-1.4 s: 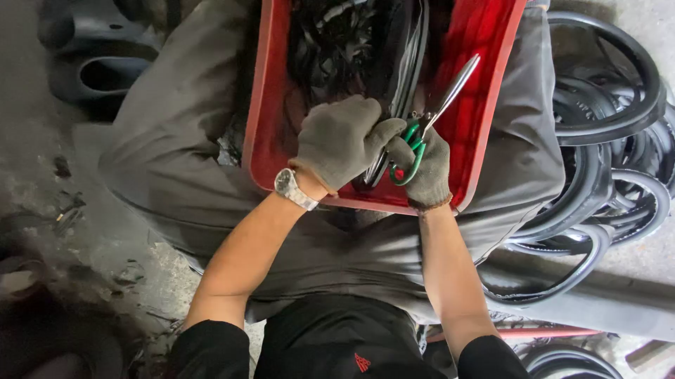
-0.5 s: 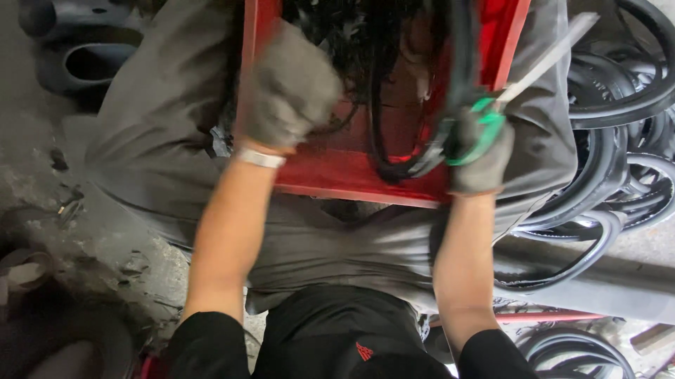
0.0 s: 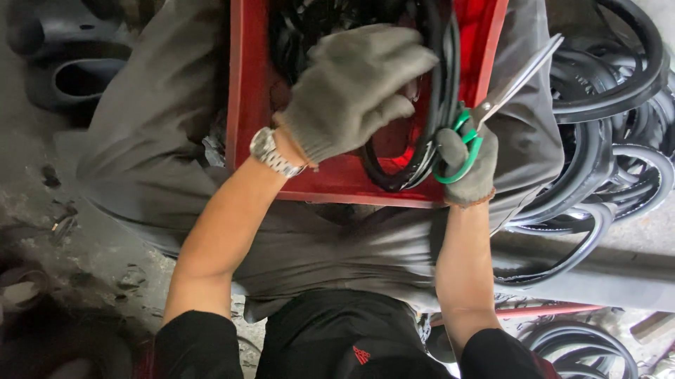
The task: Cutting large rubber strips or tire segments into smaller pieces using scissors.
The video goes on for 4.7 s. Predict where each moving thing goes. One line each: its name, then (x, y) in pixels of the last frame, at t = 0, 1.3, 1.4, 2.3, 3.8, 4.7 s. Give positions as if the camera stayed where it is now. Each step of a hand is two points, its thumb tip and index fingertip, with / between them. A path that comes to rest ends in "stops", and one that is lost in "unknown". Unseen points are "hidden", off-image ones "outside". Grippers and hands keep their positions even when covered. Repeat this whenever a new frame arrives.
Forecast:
green-handled scissors: (480, 114) (465, 145) (466, 144) (458, 106) (478, 181) (453, 108)
black rubber ring: (427, 89) (402, 94) (403, 96) (417, 99) (404, 105) (407, 46)
left hand: (411, 96)/(417, 48) (351, 28)/outside (378, 20)/outside (442, 87)/(414, 63) outside (437, 90)/(400, 91)
right hand: (443, 132)/(442, 124) (422, 164)/(436, 159) (422, 164)/(429, 149) (427, 135)/(429, 129) (437, 198)/(445, 169) (441, 123)/(422, 103)

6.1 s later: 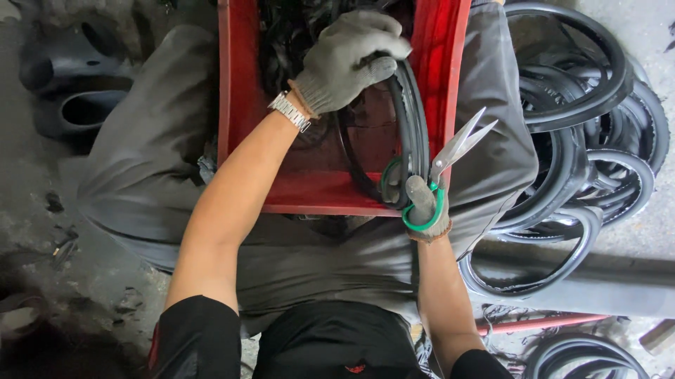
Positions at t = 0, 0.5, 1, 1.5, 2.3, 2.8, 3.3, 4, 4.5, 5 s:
green-handled scissors: (438, 166) (442, 173) (443, 174) (438, 181) (454, 166) (434, 196) (408, 208) (412, 199) (411, 195) (407, 199)
black rubber ring: (401, 121) (395, 113) (401, 114) (392, 96) (369, 110) (367, 116) (367, 115) (384, 122) (395, 128) (380, 120)
left hand: (394, 60)/(398, 45) (328, 17)/(315, 25) (350, 69)/(360, 81) (362, 69)/(396, 55) (319, 74)/(387, 83) (331, 82)/(380, 100) (333, 85)/(382, 99) (354, 97)/(384, 101) (377, 114)/(386, 104) (356, 87)/(383, 82)
right hand: (411, 181)/(416, 148) (411, 194)/(407, 166) (413, 194)/(413, 162) (404, 204)/(434, 148) (412, 182)/(411, 157) (419, 212)/(442, 215) (403, 226)/(427, 203) (402, 216)/(429, 197) (399, 211)/(427, 195) (393, 219)/(421, 203)

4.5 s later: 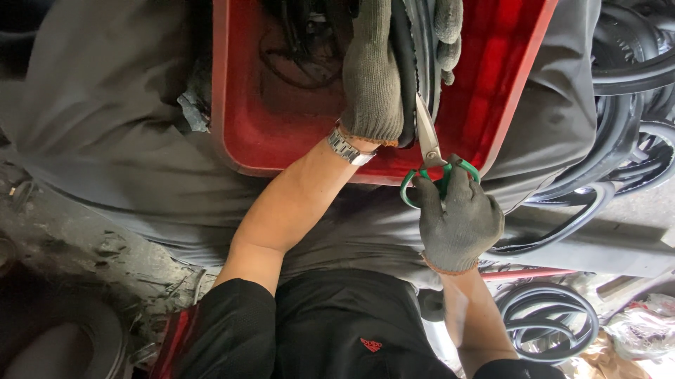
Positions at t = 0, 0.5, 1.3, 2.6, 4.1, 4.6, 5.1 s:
green-handled scissors: (432, 157) (427, 162) (444, 162) (431, 147) (440, 144) (438, 135) (439, 130)
black rubber ring: (415, 58) (416, 57) (416, 56) (417, 56) (419, 51) (421, 47) (419, 44)
left hand: (394, 35)/(406, 20) outside (373, 8)/(424, 8) (384, 27)/(422, 13) (386, 0)/(436, 9) (395, 5)/(444, 11) (389, 1)/(442, 8)
right hand: (416, 175)/(451, 157) (407, 184)/(443, 168) (431, 180)/(457, 165) (412, 163)/(449, 147) (420, 162)/(458, 145) (419, 158)/(458, 137) (421, 154)/(454, 138)

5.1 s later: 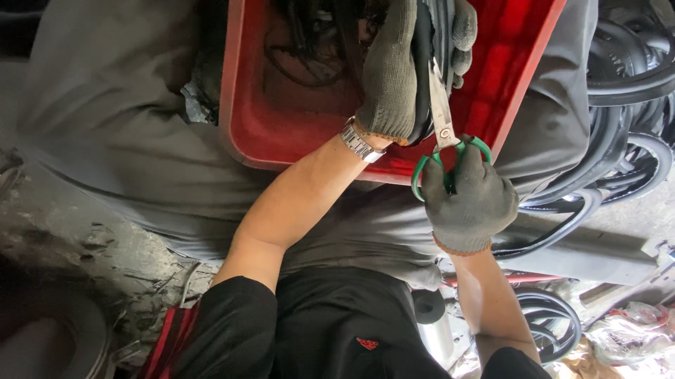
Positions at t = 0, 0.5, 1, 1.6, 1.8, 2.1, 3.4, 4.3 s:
green-handled scissors: (445, 135) (446, 136) (453, 127) (455, 136) (455, 131) (453, 122) (455, 118) (464, 117)
black rubber ring: (432, 51) (440, 51) (444, 49) (449, 50) stops
left hand: (407, 7)/(456, 18) (419, 6)/(463, 23) (413, 62)/(444, 66) (405, 70)/(433, 77) (420, 53)/(449, 63) (426, 28)/(460, 43) (426, 7)/(469, 41) (427, 11)/(466, 36)
right hand: (427, 157)/(459, 143) (427, 157)/(466, 139) (434, 151)/(470, 137) (438, 159)/(470, 143) (434, 155)/(468, 140) (432, 150)/(465, 133) (434, 150)/(468, 140) (444, 146)/(474, 141)

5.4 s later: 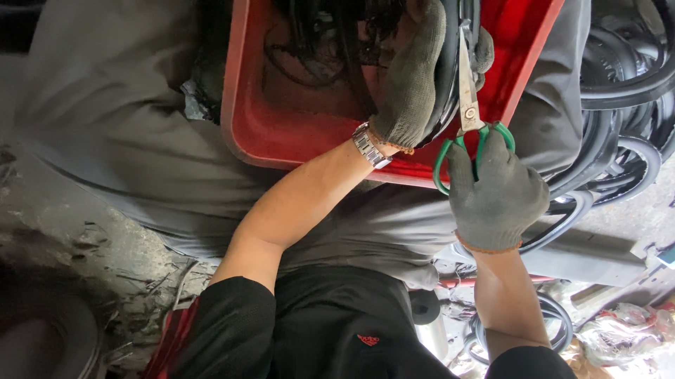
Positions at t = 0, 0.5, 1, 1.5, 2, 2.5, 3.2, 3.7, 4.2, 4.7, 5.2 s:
green-handled scissors: (469, 114) (452, 139) (450, 129) (455, 133) (449, 130) (455, 130) (450, 142) (449, 144) (451, 136) (450, 125) (454, 120)
black rubber ring: (454, 55) (447, 53) (443, 52) (439, 52) (441, 53) (441, 54) (436, 58) (437, 58) (441, 58) stops
left hand: (442, 9)/(470, 38) outside/(464, 0) (413, 31)/outside outside outside outside/(454, 1) (410, 21)/(422, 0) (405, 9)/(433, 10) (408, 10)/(432, 15) (409, 11)/(429, 11) (420, 18)/(434, 6)
right hand: (452, 143)/(490, 129) (432, 161)/(463, 155) (426, 147)/(460, 139) (442, 155)/(465, 146) (428, 151)/(464, 134) (440, 152)/(464, 140) (435, 164)/(462, 149) (434, 168)/(458, 159) (436, 159)/(463, 150) (430, 150)/(462, 140) (432, 147)/(467, 143)

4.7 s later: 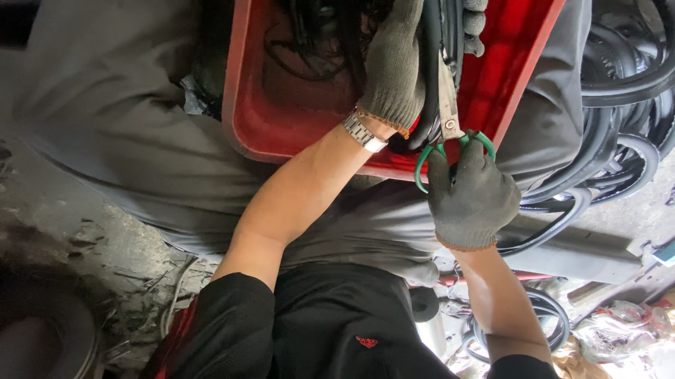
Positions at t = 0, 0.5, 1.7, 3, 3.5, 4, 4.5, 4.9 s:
green-handled scissors: (450, 125) (455, 121) (459, 116) (465, 108) (508, 112) (477, 145) (450, 147) (452, 141)
left hand: (409, 11)/(430, 11) (421, 18)/(435, 6) (420, 9)/(444, 1) outside outside outside/(444, 4) outside (423, 17)/(427, 1)
right hand: (431, 151)/(462, 141) (432, 147)/(467, 144) (438, 143)/(470, 142) (447, 138)/(488, 121) (496, 131)/(488, 123) (472, 169)/(471, 154) (436, 171)/(458, 159) (435, 163)/(460, 155)

